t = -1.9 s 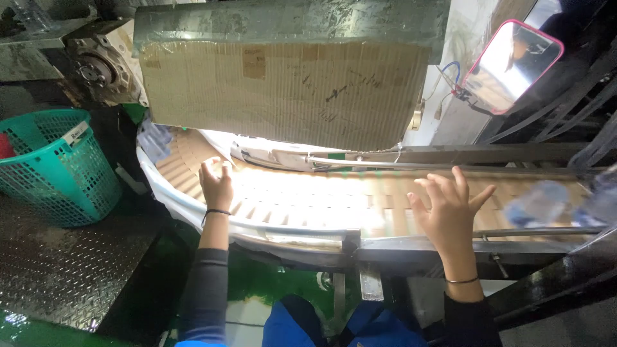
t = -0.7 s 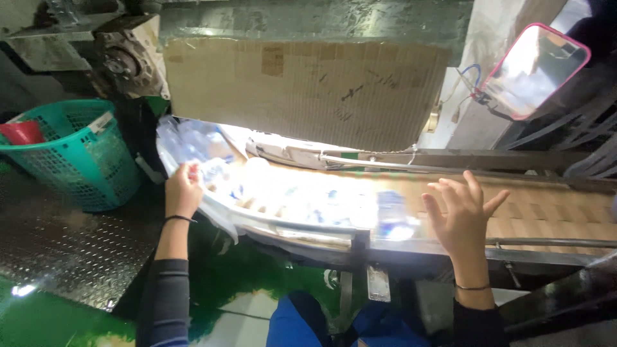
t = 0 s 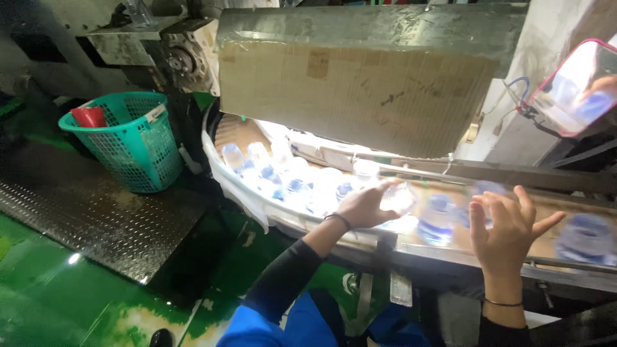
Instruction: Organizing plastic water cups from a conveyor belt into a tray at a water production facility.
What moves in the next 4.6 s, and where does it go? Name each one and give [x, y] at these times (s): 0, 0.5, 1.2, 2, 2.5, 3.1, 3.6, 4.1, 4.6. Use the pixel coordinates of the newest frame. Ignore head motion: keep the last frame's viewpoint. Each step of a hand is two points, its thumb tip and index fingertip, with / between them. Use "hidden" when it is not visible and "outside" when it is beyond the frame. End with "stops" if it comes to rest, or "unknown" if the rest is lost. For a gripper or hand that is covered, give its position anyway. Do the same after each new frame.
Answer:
clear plastic water cup: [396, 199] [306, 159] [342, 179] hidden hidden hidden hidden hidden hidden
clear plastic water cup: hidden hidden hidden hidden hidden [309, 168] [453, 192] [343, 177] [351, 181]
left hand: [400, 214]/[400, 181] [309, 164]/[302, 138] [313, 165]/[310, 164] [240, 163]/[232, 156] [216, 162]/[203, 151] [320, 180]/[312, 164] [452, 195]/[443, 162] [343, 163]/[327, 148] [270, 169]/[257, 167]
right hand: [474, 202]/[479, 206] [476, 200]/[477, 204] [475, 202]/[480, 204] [450, 210]/[459, 198] [447, 214]/[459, 199] [466, 210]/[475, 208] [474, 207]/[474, 209] [469, 208]/[476, 210] [441, 214]/[448, 207]

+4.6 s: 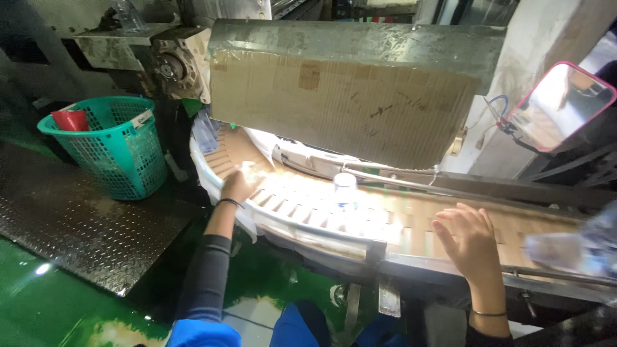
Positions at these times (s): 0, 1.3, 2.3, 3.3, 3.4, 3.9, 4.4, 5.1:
left hand: [264, 178]/[251, 176] [238, 179]/[236, 172] [292, 205]/[278, 179] [273, 186]/[264, 172] [259, 185]/[246, 169] [252, 182]/[228, 165] [272, 202]/[271, 191] [239, 182]/[237, 179]
right hand: [431, 224]/[438, 217] [439, 220]/[444, 218] [449, 212]/[453, 221] [437, 223]/[447, 218] [441, 221]/[448, 219] [441, 223]/[448, 224] [440, 225]/[446, 222] [451, 221]/[453, 226]

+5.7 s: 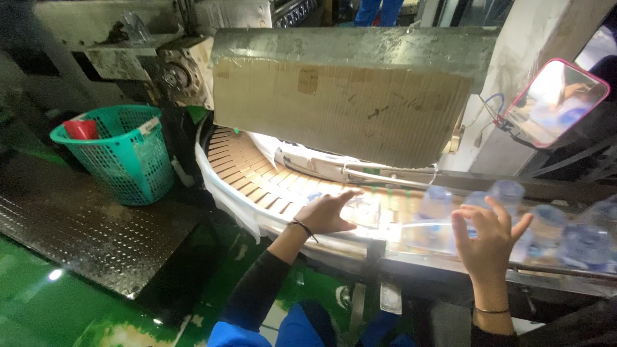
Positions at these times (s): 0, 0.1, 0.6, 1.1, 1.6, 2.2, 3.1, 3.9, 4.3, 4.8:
clear plastic water cup: [362, 210] [371, 214] [316, 194] [445, 215] hidden hidden hidden hidden hidden hidden
left hand: [352, 227]/[361, 195] [364, 231]/[369, 182] [321, 194]/[304, 171] [258, 176]/[242, 161] [299, 190]/[298, 182] [289, 185]/[288, 182] [323, 207]/[320, 180] [333, 197]/[330, 200] [336, 195]/[332, 199] [335, 185]/[333, 187]
right hand: [455, 215]/[457, 221] [458, 215]/[459, 222] [456, 213]/[456, 223] [450, 215]/[455, 218] [449, 217]/[454, 218] [453, 214]/[456, 218] [462, 210]/[463, 220] [272, 276]/[279, 262] [251, 283]/[263, 283] [249, 295]/[264, 294]

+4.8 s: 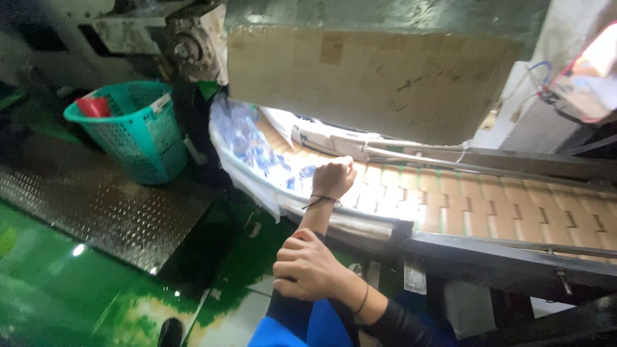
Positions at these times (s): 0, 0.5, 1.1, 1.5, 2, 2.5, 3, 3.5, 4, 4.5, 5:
clear plastic water cup: hidden hidden hidden hidden hidden hidden hidden hidden [236, 130] [265, 147] [386, 177]
left hand: [352, 167]/[349, 169] [335, 159]/[335, 161] [263, 144]/[255, 146] [276, 143]/[271, 145] [282, 147]/[276, 146] [285, 146]/[281, 145] [281, 145]/[276, 144] [270, 143]/[266, 143] [271, 143]/[263, 143] [282, 145]/[273, 142] [316, 160]/[306, 148]
right hand: [271, 278]/[285, 277] [294, 287]/[296, 269] [424, 218]/[437, 186] [459, 213]/[471, 188] [506, 189]/[526, 200] [510, 199]/[529, 205] [515, 195]/[527, 201] [535, 192]/[526, 189] [510, 197]/[524, 190] [503, 196]/[512, 195] [493, 196]/[508, 191]

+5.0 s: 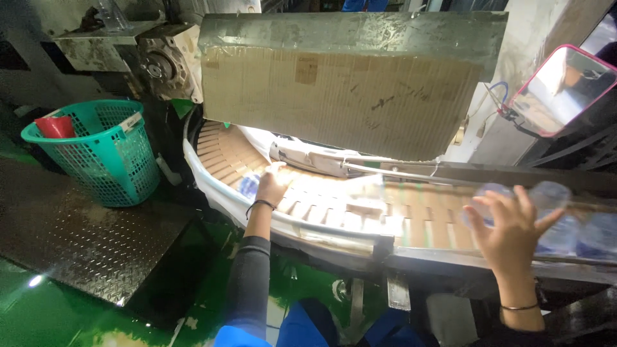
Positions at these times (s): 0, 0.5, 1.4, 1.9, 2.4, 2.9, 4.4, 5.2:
clear plastic water cup: [364, 193] [500, 207] hidden hidden hidden hidden hidden hidden
clear plastic water cup: [255, 185] [324, 207] hidden hidden hidden hidden hidden hidden
clear plastic water cup: hidden hidden hidden hidden [357, 215] [325, 163] hidden hidden
clear plastic water cup: hidden hidden hidden hidden [391, 207] [439, 195] hidden hidden
left hand: [295, 178]/[285, 165] [300, 178]/[298, 176] [258, 162]/[245, 160] [236, 167]/[236, 166] [354, 227]/[358, 203] [328, 156]/[314, 131] [267, 187]/[261, 191] [260, 189]/[257, 196]
right hand: [464, 209]/[477, 203] [510, 206]/[498, 202] [475, 210]/[483, 198] [464, 218]/[469, 208] [396, 216]/[398, 197] [456, 188]/[443, 193] [490, 211]/[498, 202] [486, 213]/[492, 203]

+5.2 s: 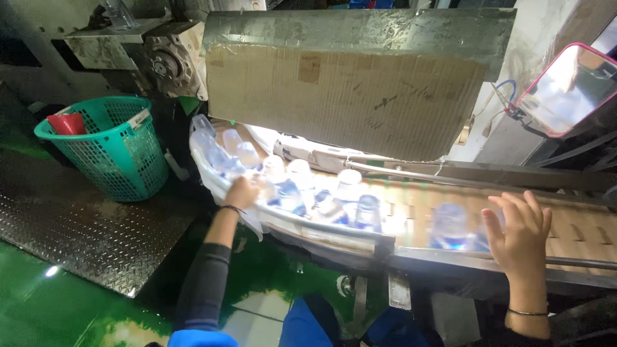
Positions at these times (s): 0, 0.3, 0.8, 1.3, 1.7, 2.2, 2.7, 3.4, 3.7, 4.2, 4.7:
clear plastic water cup: hidden hidden [262, 180] [359, 191] [348, 187] [394, 201] hidden hidden hidden hidden hidden
clear plastic water cup: hidden hidden hidden hidden hidden hidden hidden hidden hidden [304, 191] [322, 192]
clear plastic water cup: hidden hidden hidden hidden hidden hidden hidden hidden hidden [466, 222] [453, 237]
left hand: [257, 187]/[255, 194] [281, 182]/[284, 176] [280, 198]/[266, 181] [352, 178]/[348, 179] [351, 181]/[334, 160] [261, 183]/[250, 169] [278, 190]/[265, 183] [254, 186]/[255, 185] [231, 180]/[216, 170] [313, 187]/[296, 164] [308, 170]/[303, 162]
right hand: [485, 214]/[492, 202] [498, 206]/[501, 204] [493, 207]/[497, 204] [491, 211]/[495, 209] [488, 212]/[493, 209] [477, 222]/[482, 211] [476, 217]/[486, 209] [480, 210]/[489, 208] [479, 211]/[488, 207] [490, 211]/[513, 201] [450, 246]/[462, 225]

